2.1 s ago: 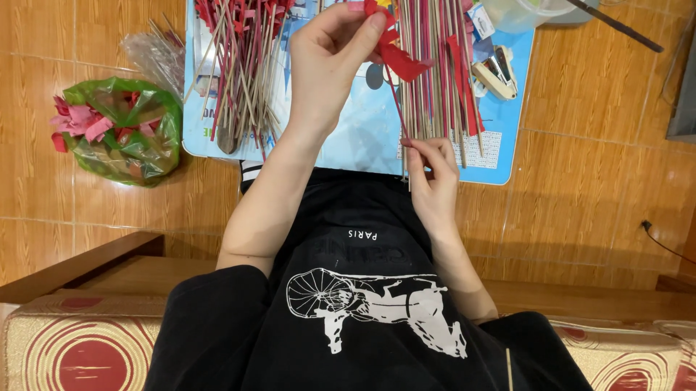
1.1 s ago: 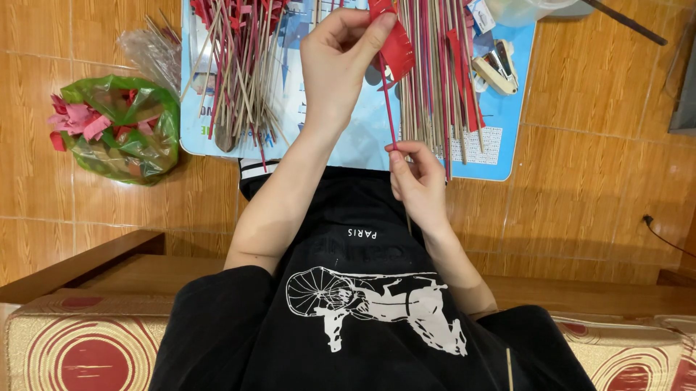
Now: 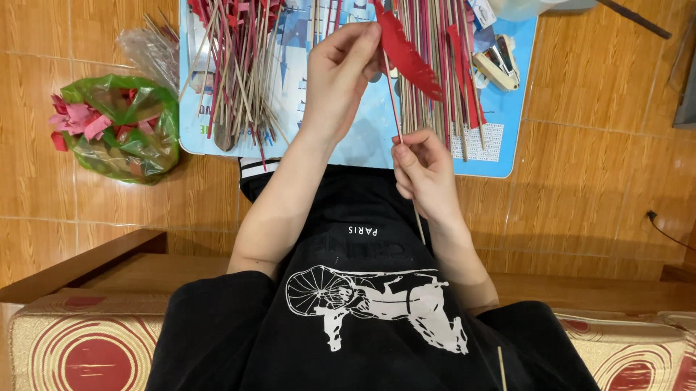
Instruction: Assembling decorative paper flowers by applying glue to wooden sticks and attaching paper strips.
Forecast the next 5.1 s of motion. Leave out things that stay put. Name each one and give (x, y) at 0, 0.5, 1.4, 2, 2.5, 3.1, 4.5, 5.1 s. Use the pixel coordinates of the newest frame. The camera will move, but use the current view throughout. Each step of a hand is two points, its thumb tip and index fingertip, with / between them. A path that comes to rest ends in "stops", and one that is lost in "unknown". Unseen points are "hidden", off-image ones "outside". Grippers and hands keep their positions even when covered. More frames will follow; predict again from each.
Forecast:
thin wooden stick with a magenta side: (395, 111) (394, 104) (399, 102) (400, 104) (401, 109) (404, 102) (412, 113) (406, 111)
fringed red paper strip: (405, 54) (391, 39) (400, 54) (406, 68) (411, 67) (415, 68) (420, 92) (389, 73)
left hand: (368, 31)/(385, 36) (377, 37)/(382, 33) (387, 47)/(391, 43) (388, 53)/(393, 49) (394, 62)/(399, 60) (404, 70)/(402, 61) (412, 95)/(415, 87) (403, 102)/(410, 93)
right hand: (403, 146)/(402, 142) (399, 143)/(407, 138) (403, 138)/(409, 136) (406, 134)/(413, 132) (405, 143)/(408, 140) (412, 132)/(417, 131) (411, 131)/(420, 128) (417, 126)/(421, 123)

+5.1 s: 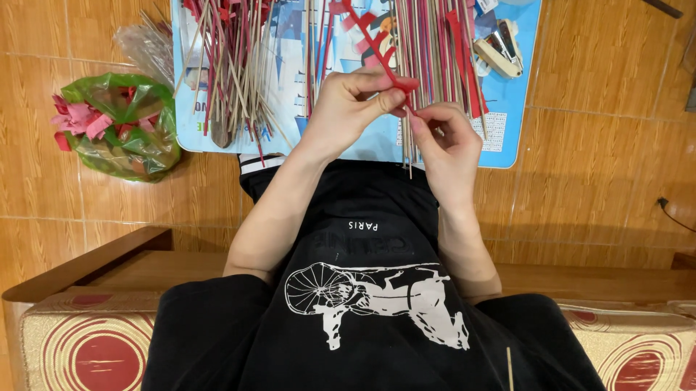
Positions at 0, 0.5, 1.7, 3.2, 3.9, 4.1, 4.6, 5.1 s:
thin wooden stick with a magenta side: (403, 103) (416, 84) (411, 79) (396, 60) (409, 77) (414, 76) stops
fringed red paper strip: (385, 65) (376, 51) (353, 58) (335, 49) (350, 53) (354, 47) (372, 41) (385, 38)
dark glue applicator stick: (663, 8) (663, 8) hidden (598, 31) (540, 10) stops
left hand: (399, 95)/(407, 85) (404, 81)/(410, 66) (394, 76)/(400, 69) (375, 57)/(384, 50) (393, 74)/(400, 63) (397, 75)/(403, 59) (400, 69)/(396, 39) (412, 75)/(401, 37)
right hand: (415, 119)/(419, 116) (427, 96)/(435, 92) outside/(687, 25) (660, 63)/(638, 56) (497, 72)/(483, 72) (461, 103)/(455, 100) (438, 102)/(450, 100) (430, 102)/(429, 93)

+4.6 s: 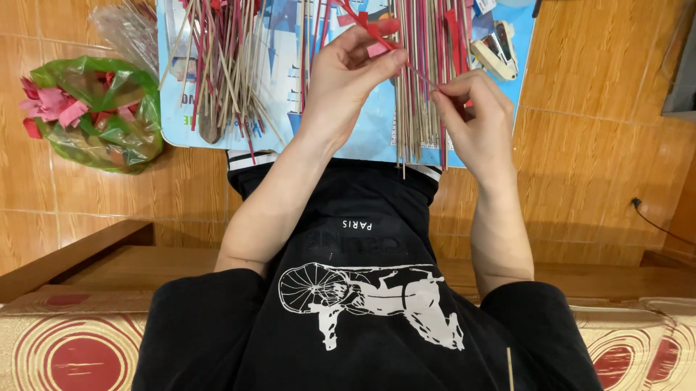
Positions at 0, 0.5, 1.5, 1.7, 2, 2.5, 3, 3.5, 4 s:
fringed red paper strip: (370, 27) (384, 24) (429, 34) (447, 37) (443, 39) (442, 27) hidden hidden hidden
left hand: (398, 57)/(394, 26) (410, 64)/(400, 24) (407, 71)/(408, 58) (416, 83)/(420, 72) (414, 86)/(419, 80) (406, 91)/(404, 76) outside/(205, 3) (340, 61)/(335, 49) (409, 95)/(413, 80)
right hand: (434, 94)/(446, 91) (426, 93)/(426, 84) (395, 121)/(398, 109) (385, 131)/(387, 123) (385, 140)/(386, 124) (368, 129)/(385, 130) (418, 109)/(420, 89) (406, 90)/(417, 88) (506, 81)/(528, 54)

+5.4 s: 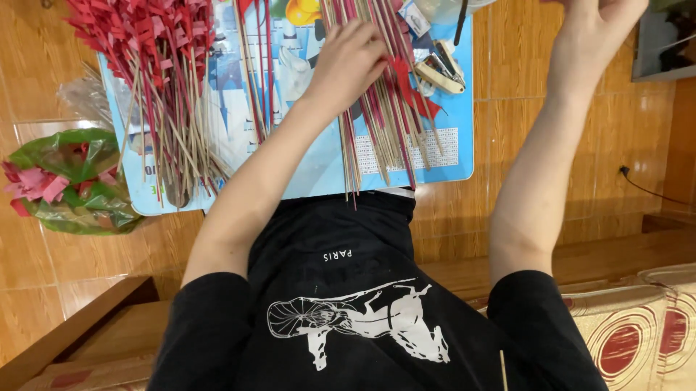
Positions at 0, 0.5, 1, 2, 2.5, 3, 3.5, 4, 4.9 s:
thin plain wooden stick: hidden (551, 69) (480, 92) (378, 94) (376, 93) (365, 91) (354, 88) (356, 90) (354, 94)
fringed red paper strip: (406, 83) (325, 97) (299, 103) (302, 102) (306, 113) (291, 101) (270, 107) (247, 70) (257, 75)
left hand: (378, 60)/(378, 55) (321, 68)/(320, 56) (331, 34)/(340, 20) (310, 14)/(318, 19) (338, 29)/(345, 23) (314, 8)/(328, 7) (298, 12)/(305, 22) (287, 15)/(283, 14) (291, 13)/(292, 41)

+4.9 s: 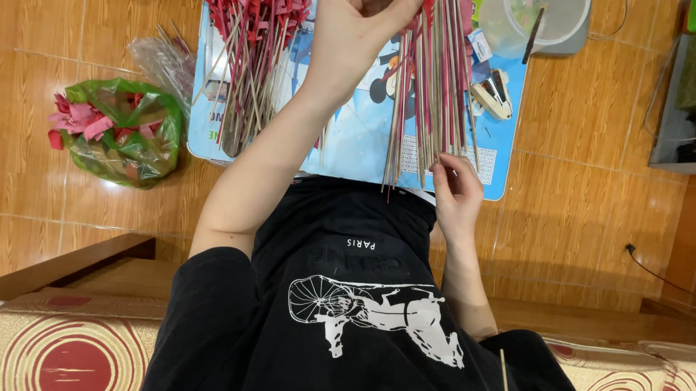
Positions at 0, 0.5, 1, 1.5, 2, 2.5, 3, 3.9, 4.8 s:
thin plain wooden stick: (431, 87) (426, 89) (423, 90) (425, 91) (423, 92) (417, 95) (419, 96) (416, 99) (413, 103)
fringed red paper strip: (427, 13) (430, 17) (438, 30) (440, 25) (439, 22) (440, 28) (438, 28) (424, 22) (426, 38)
left hand: outside/(402, 21) outside/(419, 8) outside/(418, 8) (418, 4)/(422, 11) (415, 3)/(414, 15) (422, 15)/(426, 17) (417, 11)/(421, 11) (399, 13)/(411, 5) (399, 30)/(407, 18)
right hand: (435, 167)/(437, 156) (430, 170)/(433, 157) (428, 169)/(428, 158) (428, 166)/(431, 159) (431, 169)/(421, 162) (418, 182)/(410, 175) (422, 176)/(413, 173) (422, 178)/(411, 177) (418, 178)/(416, 173)

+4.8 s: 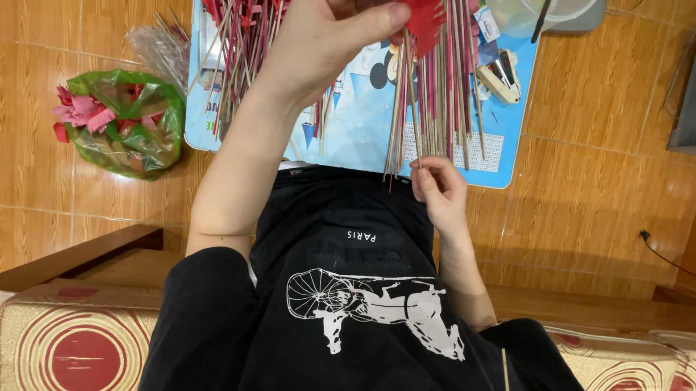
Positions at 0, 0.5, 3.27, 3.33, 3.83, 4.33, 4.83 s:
thin plain wooden stick: (413, 92) (414, 93) (427, 99) (427, 99) (430, 96) stops
fringed red paper strip: (425, 24) (413, 5) hidden hidden hidden hidden (382, 73)
right hand: (420, 169)/(418, 164) (421, 172)/(409, 171) (435, 180)/(423, 186) (436, 178)/(424, 184) (436, 174)/(425, 177) (430, 170)/(427, 168) (427, 167)/(429, 167)

